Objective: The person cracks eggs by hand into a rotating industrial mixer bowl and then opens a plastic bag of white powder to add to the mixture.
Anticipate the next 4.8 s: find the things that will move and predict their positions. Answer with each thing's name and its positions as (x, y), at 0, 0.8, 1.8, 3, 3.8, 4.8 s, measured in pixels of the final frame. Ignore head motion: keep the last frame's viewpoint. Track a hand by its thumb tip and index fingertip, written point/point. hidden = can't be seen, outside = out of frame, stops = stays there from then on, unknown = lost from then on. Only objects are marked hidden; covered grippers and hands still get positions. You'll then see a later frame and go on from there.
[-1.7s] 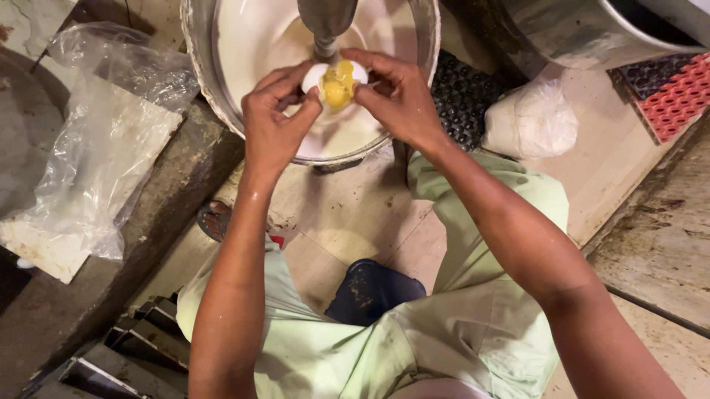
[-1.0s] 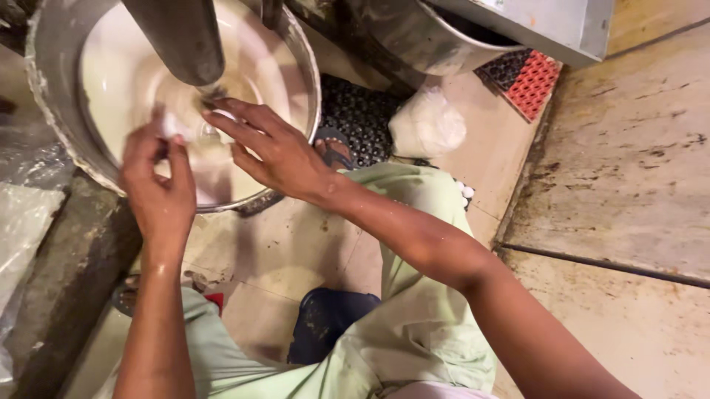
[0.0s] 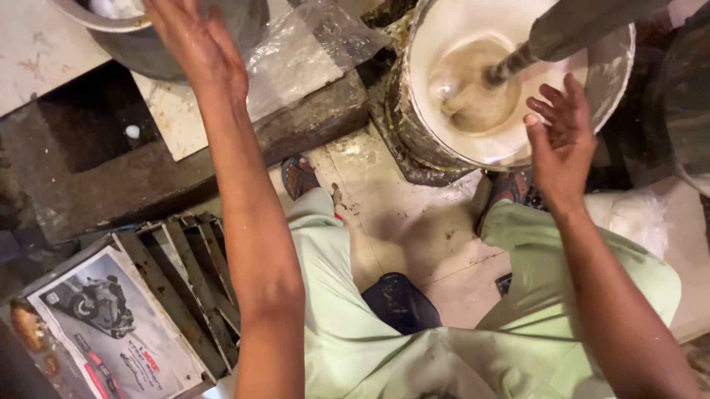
white egg: hidden hidden (533, 271) (638, 178) (552, 111) (519, 77)
white egg: hidden (534, 267) (546, 264) outside (494, 71) (522, 68)
left hand: outside (448, 114)/(425, 64) (480, 114)/(465, 69) (502, 113)/(505, 83) (488, 79)/(489, 69) (500, 89)/(520, 59)
right hand: (534, 114)/(573, 72) (582, 228)/(587, 222) (518, 266)/(530, 267) (600, 184)/(611, 155) (542, 110)/(550, 93) (526, 101)/(531, 60)

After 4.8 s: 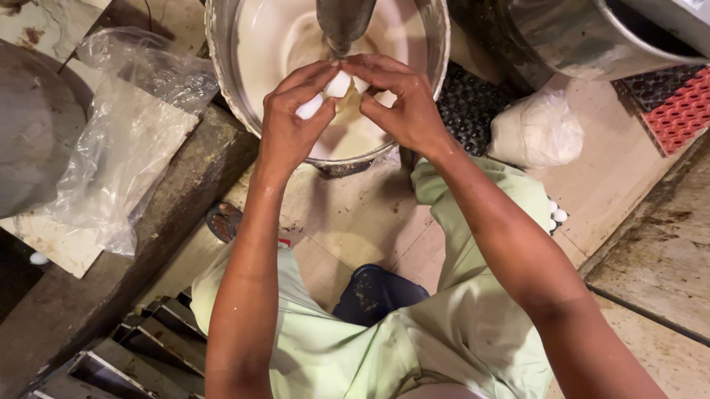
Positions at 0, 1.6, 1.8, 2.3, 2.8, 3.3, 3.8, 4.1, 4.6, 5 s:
white egg: (309, 106) hidden (304, 182) (365, 120) (372, 116) (348, 95) (355, 81) (355, 88) (348, 76) (339, 69)
left hand: (335, 102)/(336, 66) (354, 87)/(331, 48) (344, 93)/(313, 47) (327, 86)/(312, 53) (341, 94)/(329, 61) (359, 109)/(356, 70) (344, 96)/(342, 69) (345, 98)/(340, 73) (323, 88)/(322, 65) (302, 79)/(300, 50)
right hand: (367, 100)/(344, 64) (346, 145)/(335, 108) (327, 165)/(320, 133) (401, 92)/(395, 70) (391, 120)/(396, 98) (373, 73)/(363, 75) (351, 104)/(348, 68) (347, 102)/(340, 80) (361, 92)/(350, 57) (369, 95)/(358, 51)

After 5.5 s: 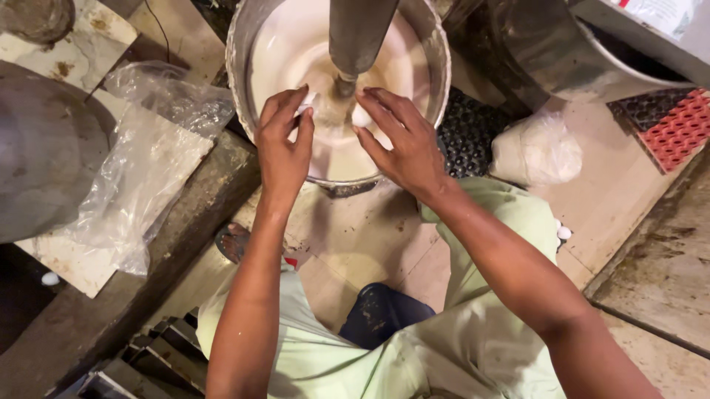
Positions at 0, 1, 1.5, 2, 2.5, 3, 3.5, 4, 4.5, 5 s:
white egg: hidden hidden (502, 190) (502, 190) (504, 194) (524, 168) (390, 144) (365, 136) (360, 119) (376, 108)
white egg: hidden hidden (494, 200) (494, 200) (498, 187) (502, 172) (367, 168) (324, 144) (330, 138) (321, 134)
left hand: (310, 111)/(308, 87) outside (313, 155)/(258, 112) (313, 173)/(272, 142) (319, 151)/(284, 115) (307, 141)/(272, 104) (320, 137)/(358, 135) (306, 125)/(325, 112) (292, 117)/(339, 114) (329, 122)/(335, 110)
right hand: (357, 128)/(357, 90) (381, 117)/(387, 79) (544, 114)/(544, 98) (484, 184)/(504, 172) (480, 194)/(496, 186) (507, 171)/(518, 163) (374, 182)/(370, 137) (368, 130)/(353, 112) (347, 139)/(357, 102) (384, 101)/(368, 94)

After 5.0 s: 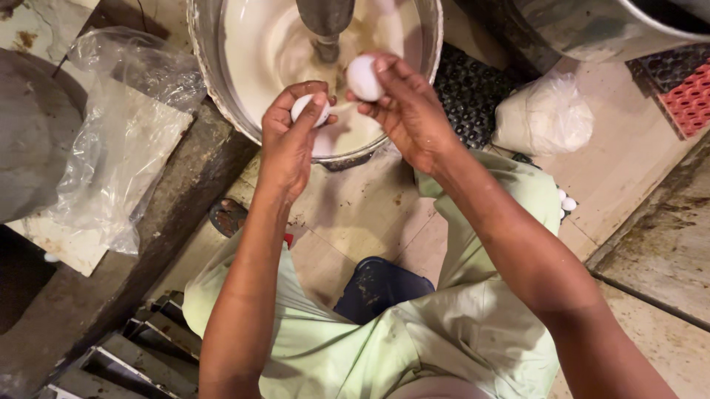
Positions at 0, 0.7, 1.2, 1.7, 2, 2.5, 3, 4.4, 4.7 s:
white egg: (366, 78) (334, 104) (328, 83) (297, 80) (301, 84) (313, 107) hidden hidden hidden
white egg: (309, 110) (298, 120) (276, 108) (277, 112) (281, 113) (281, 125) hidden (233, 122) (268, 102)
white egg: hidden hidden hidden hidden hidden hidden hidden (513, 153) (570, 121)
left hand: (317, 96)/(324, 82) (332, 114)/(325, 88) (307, 94)/(299, 68) (300, 95)/(289, 62) (308, 96)/(292, 63) (304, 110)/(256, 62) (313, 123)/(304, 103) (256, 121)/(214, 104) (278, 98)/(260, 83)
right hand: (376, 68)/(360, 62) (341, 118)/(333, 85) (365, 100)/(344, 58) (362, 101)/(340, 68) (354, 109)/(343, 66) (312, 93)/(309, 70) outside (508, 155)/(518, 145) (557, 124)/(566, 113)

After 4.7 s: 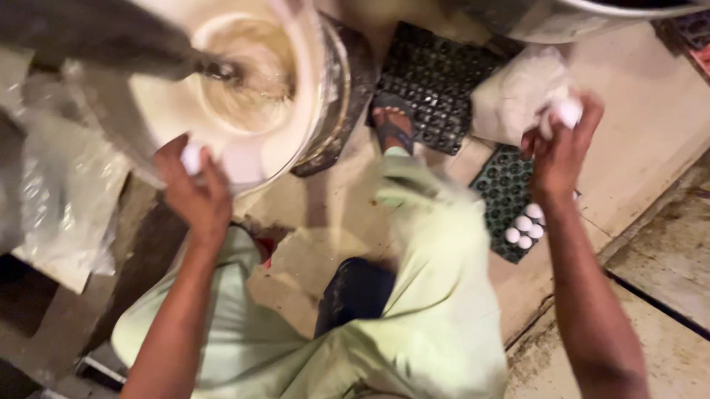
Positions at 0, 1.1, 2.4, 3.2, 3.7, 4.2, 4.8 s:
white egg: (193, 158) (173, 179) (137, 179) (152, 179) (163, 170) (157, 190) (151, 212)
white egg: (567, 112) (204, 159) (179, 144) (197, 140) (143, 138) hidden hidden
left hand: (201, 153)/(181, 140) (196, 177)/(190, 142) (163, 162)/(141, 133) (184, 158)/(130, 122) (168, 150)/(146, 126) (234, 156)/(231, 141) (167, 213)/(172, 204)
right hand: (546, 120)/(559, 104) (195, 147)/(201, 135) (223, 152)/(193, 112) (238, 149)/(224, 112) (140, 148)/(139, 117) outside (553, 156)/(552, 148)

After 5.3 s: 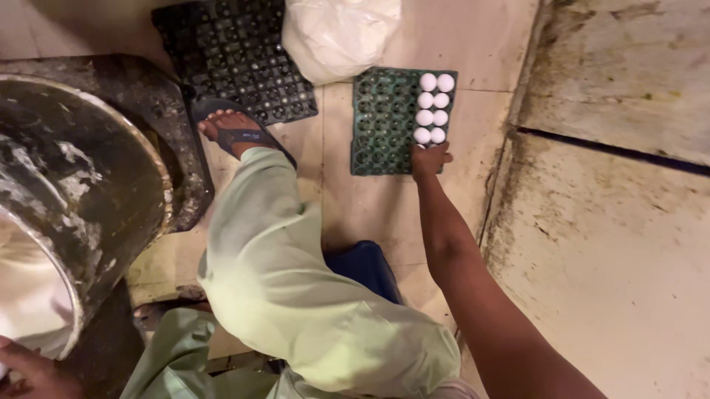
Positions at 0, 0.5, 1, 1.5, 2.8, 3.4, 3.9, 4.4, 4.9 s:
white egg: (2, 370) (3, 368) outside outside outside outside outside outside outside
white egg: (423, 135) hidden hidden hidden (405, 119) outside (0, 337) (28, 344) (34, 345)
white egg: (438, 135) (435, 138) (432, 140) (429, 151) (422, 120) outside outside outside outside
white egg: hidden hidden hidden hidden (401, 151) outside outside outside outside
left hand: (12, 353)/(25, 351) (18, 352)/(16, 351) (12, 347)/(2, 350) outside/(6, 333) outside outside outside outside outside
right hand: (410, 143)/(447, 135) (417, 129)/(443, 125) (421, 132)/(436, 134) (421, 146)/(430, 132) (406, 120)/(396, 120) outside outside outside outside

